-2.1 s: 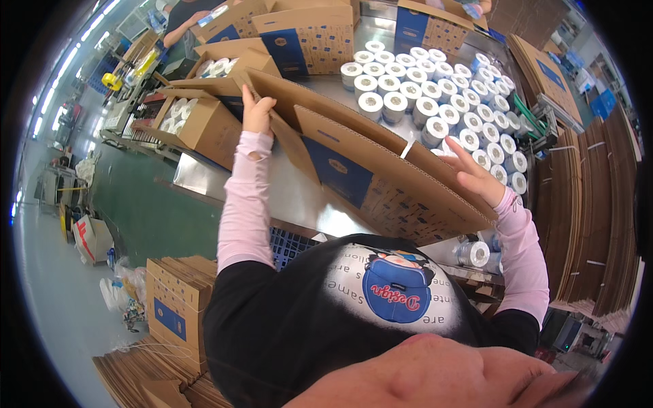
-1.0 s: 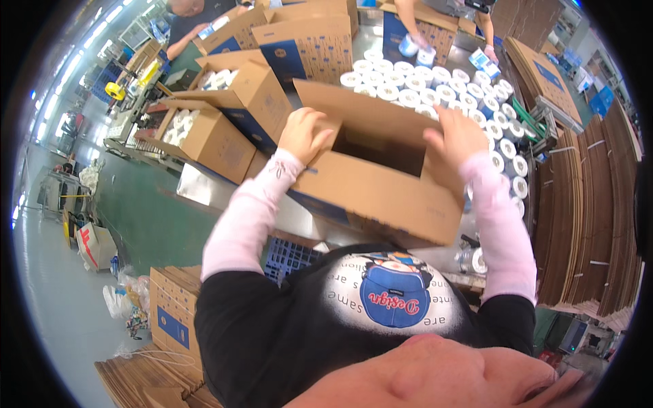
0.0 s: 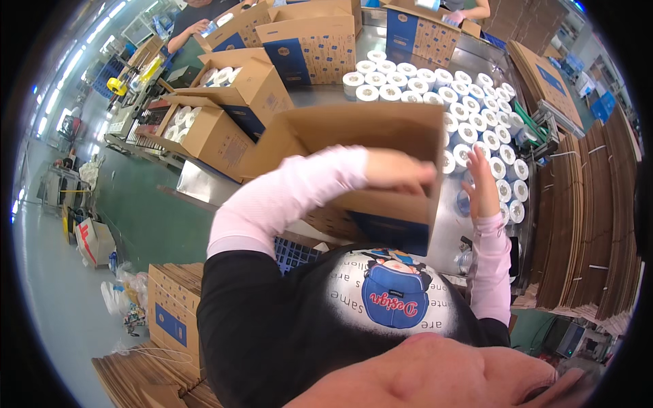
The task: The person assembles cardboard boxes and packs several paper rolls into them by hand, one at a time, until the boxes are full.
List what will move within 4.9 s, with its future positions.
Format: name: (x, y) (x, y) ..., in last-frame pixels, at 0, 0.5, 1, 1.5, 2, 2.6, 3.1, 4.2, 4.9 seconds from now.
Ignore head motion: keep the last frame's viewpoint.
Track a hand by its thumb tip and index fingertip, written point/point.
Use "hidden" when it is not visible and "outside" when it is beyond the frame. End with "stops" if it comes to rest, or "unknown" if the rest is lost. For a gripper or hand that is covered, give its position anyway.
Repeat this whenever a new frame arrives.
brown cardboard box with blue print: (352, 173) (397, 197) (393, 201) (386, 221) (401, 207) stops
pair of wrapped paper rolls: hidden hidden hidden (437, 163) (445, 168) (447, 114) (407, 210) (393, 214) (393, 214)
pair of wrapped paper rolls: hidden hidden hidden hidden (476, 208) (485, 190) (423, 226) stops
pair of wrapped paper rolls: hidden hidden hidden hidden hidden hidden (431, 120) (399, 137) (346, 170)
pair of wrapped paper rolls: hidden hidden hidden hidden hidden hidden (481, 159) (468, 181) (390, 203)
left hand: (430, 173)/(423, 186) (292, 145)/(290, 146) (347, 131)/(344, 132) (349, 172)/(348, 165) (425, 190)/(436, 187) (424, 118)/(422, 118) (397, 223)/(402, 216) (404, 144)/(405, 132) (335, 172)/(346, 163)
right hand: (483, 161)/(472, 151) (467, 208)/(473, 193) (479, 170)/(481, 165) (428, 193)/(429, 194) (488, 190)/(490, 180) (495, 185)/(494, 184) (429, 225)/(424, 217) (462, 189)/(459, 182) (392, 190)/(382, 187)

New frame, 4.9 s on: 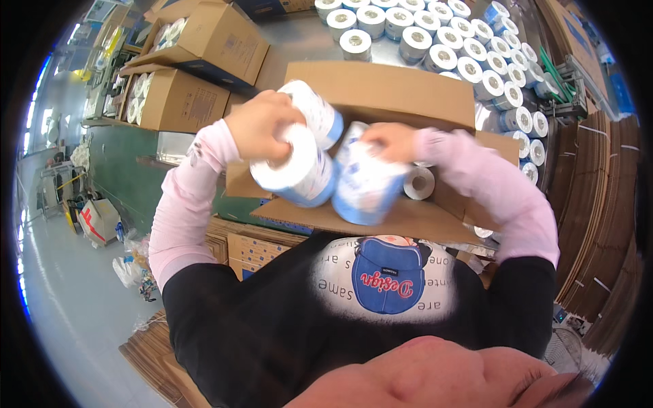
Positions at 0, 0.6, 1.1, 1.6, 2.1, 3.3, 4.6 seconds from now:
pair of wrapped paper rolls: (299, 145) (303, 163) hidden hidden hidden hidden hidden
pair of wrapped paper rolls: (367, 175) (349, 169) (349, 169) (349, 169) hidden hidden hidden
pair of wrapped paper rolls: hidden hidden (431, 76) (420, 78) (307, 157) (312, 160) (312, 160)
pair of wrapped paper rolls: hidden hidden (499, 87) (463, 126) (391, 163) (342, 161) (342, 161)
pair of wrapped paper rolls: hidden hidden hidden (338, 37) (338, 37) (332, 47) (381, 162)
pair of wrapped paper rolls: hidden hidden hidden hidden hidden (509, 172) (423, 163)
left hand: (284, 150)/(298, 134) (335, 149)/(345, 134) (441, 92)/(446, 78) (421, 76)/(414, 66) (288, 160)/(298, 142) (340, 54)/(333, 44) (398, 78)/(403, 68)
right hand: (370, 157)/(358, 149) (399, 143)/(388, 121) (489, 93)/(490, 87) (459, 121)/(465, 114) (412, 150)/(393, 131) (503, 177)/(504, 165) (500, 142)/(504, 125)

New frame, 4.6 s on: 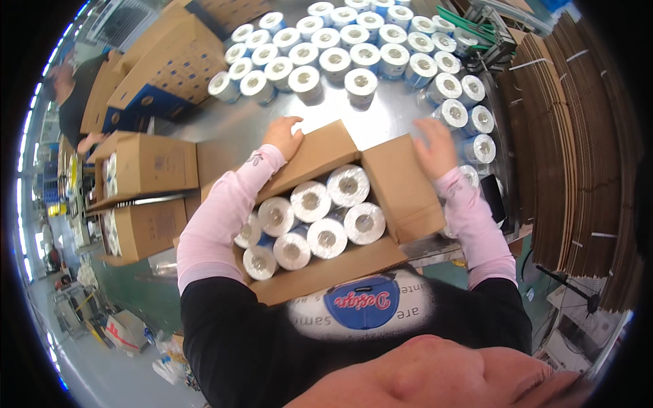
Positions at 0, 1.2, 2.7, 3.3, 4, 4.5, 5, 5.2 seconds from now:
pair of wrapped paper rolls: (333, 85) (321, 69) (212, 228) (212, 228) (212, 228) hidden hidden hidden
pair of wrapped paper rolls: hidden (449, 135) (283, 232) (283, 232) (283, 232) (283, 232) hidden hidden
pair of wrapped paper rolls: hidden hidden (291, 84) (299, 74) (326, 244) (326, 244) hidden hidden
pair of wrapped paper rolls: hidden hidden (436, 85) (407, 119) (381, 227) hidden hidden hidden
left hand: (302, 131)/(303, 118) (288, 86)/(294, 75) (296, 95)/(296, 86) (278, 93)/(281, 84) (212, 230)/(190, 210) (290, 289)/(273, 259) (247, 223)/(215, 211) (222, 238)/(208, 230)
right hand: (421, 142)/(417, 123) (445, 136)/(446, 134) (427, 86)/(435, 77) (420, 131)/(419, 124) (391, 243)/(378, 225) (345, 181)/(352, 174) (402, 223)/(390, 212) (407, 222)/(396, 204)

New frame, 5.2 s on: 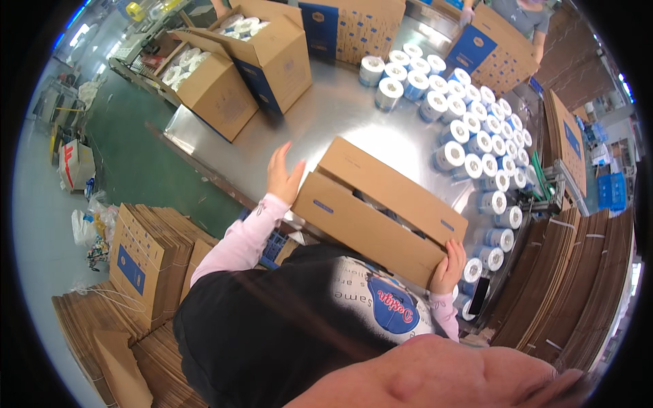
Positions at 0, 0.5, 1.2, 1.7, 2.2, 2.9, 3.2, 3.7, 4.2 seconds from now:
brown cardboard box with blue print: (380, 212) (370, 189) (367, 182) (327, 130) (204, 89) (211, 94) stops
brown cardboard box with blue print: hidden hidden hidden hidden hidden (611, 307) (617, 278) (434, 138) (371, 200)
open cardboard box full of rolls: (209, 90) (209, 90) (211, 52) (226, 33) stops
left hand: (300, 166)/(289, 149) (274, 139)/(272, 136) (222, 59)/(225, 68) (264, 134)/(279, 144) (240, 107)/(251, 112) (363, 204)/(363, 207) (384, 213)/(384, 213) (317, 77)/(298, 65) (297, 85)/(267, 65)
right hand: (446, 259)/(448, 242) (435, 238)/(448, 224) (437, 237)/(452, 228) (396, 169)/(412, 151) (295, 172)/(295, 143) (591, 350)/(595, 358) (594, 350)/(595, 348) (515, 277)/(523, 262) (457, 262)/(456, 218)

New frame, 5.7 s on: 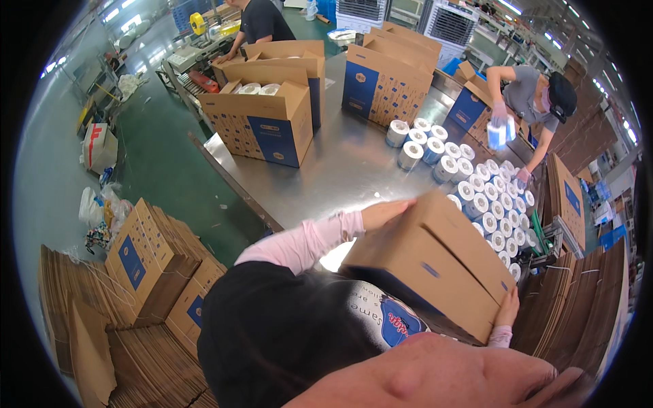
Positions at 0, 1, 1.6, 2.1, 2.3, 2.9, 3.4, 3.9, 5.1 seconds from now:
brown cardboard box with blue print: (428, 265) (402, 239) (403, 249) (386, 243) (374, 262) (376, 252) stops
pair of wrapped paper rolls: hidden hidden hidden hidden (446, 211) (441, 209) (477, 191) (396, 266) (380, 268)
pair of wrapped paper rolls: hidden hidden hidden hidden hidden (455, 267) (499, 252) (410, 279) (402, 281)
left hand: (397, 207)/(395, 198) (398, 194)/(411, 172) (358, 188)/(364, 178) (383, 178)/(366, 180) (347, 205)/(345, 195) (430, 224)/(428, 212) (451, 200)/(456, 193) (386, 276)/(390, 269) (455, 222)/(449, 210)
right hand: (505, 290)/(510, 280) (481, 258)/(494, 240) (472, 282)/(484, 271) (458, 237)/(470, 238) (424, 253)/(429, 251) (460, 266)/(462, 256) (501, 253)/(498, 248) (416, 283)/(412, 270) (439, 291)/(443, 290)

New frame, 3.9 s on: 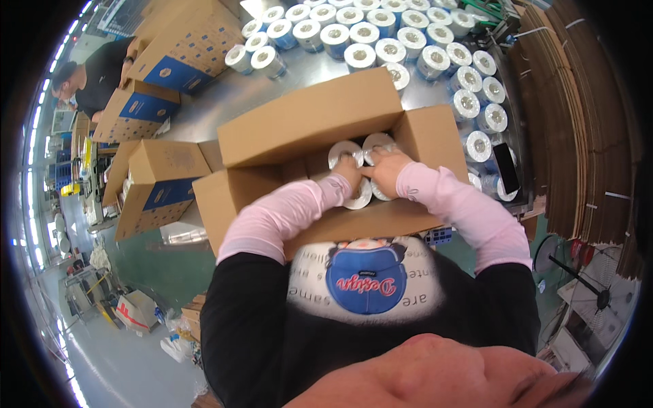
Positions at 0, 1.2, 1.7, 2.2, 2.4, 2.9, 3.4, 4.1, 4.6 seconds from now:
pair of wrapped paper rolls: hidden (366, 65) (265, 172) (281, 196) (281, 196) (281, 196) (281, 196) (281, 196) hidden
pair of wrapped paper rolls: hidden hidden (412, 84) (306, 193) (309, 195) (309, 195) hidden hidden hidden
pair of wrapped paper rolls: hidden hidden hidden hidden hidden (359, 65) (364, 73) (283, 186) (259, 201)
pair of wrapped paper rolls: hidden hidden hidden hidden hidden (432, 72) (426, 88) (402, 101) (289, 182)
left hand: (356, 185)/(355, 175) (379, 67)/(364, 60) (229, 173)/(238, 151) (279, 214)/(286, 201) (270, 153)/(277, 140) (381, 67)/(366, 53) (376, 75)/(363, 68) (255, 186)/(262, 166) (272, 179)/(281, 163)
right hand: (381, 179)/(367, 168) (434, 136)/(439, 131) (393, 81)/(383, 75) (306, 205)/(299, 192) (344, 125)/(337, 112) (423, 73)/(418, 57) (421, 87)/(422, 78) (399, 79)/(388, 74) (309, 177)/(292, 164)

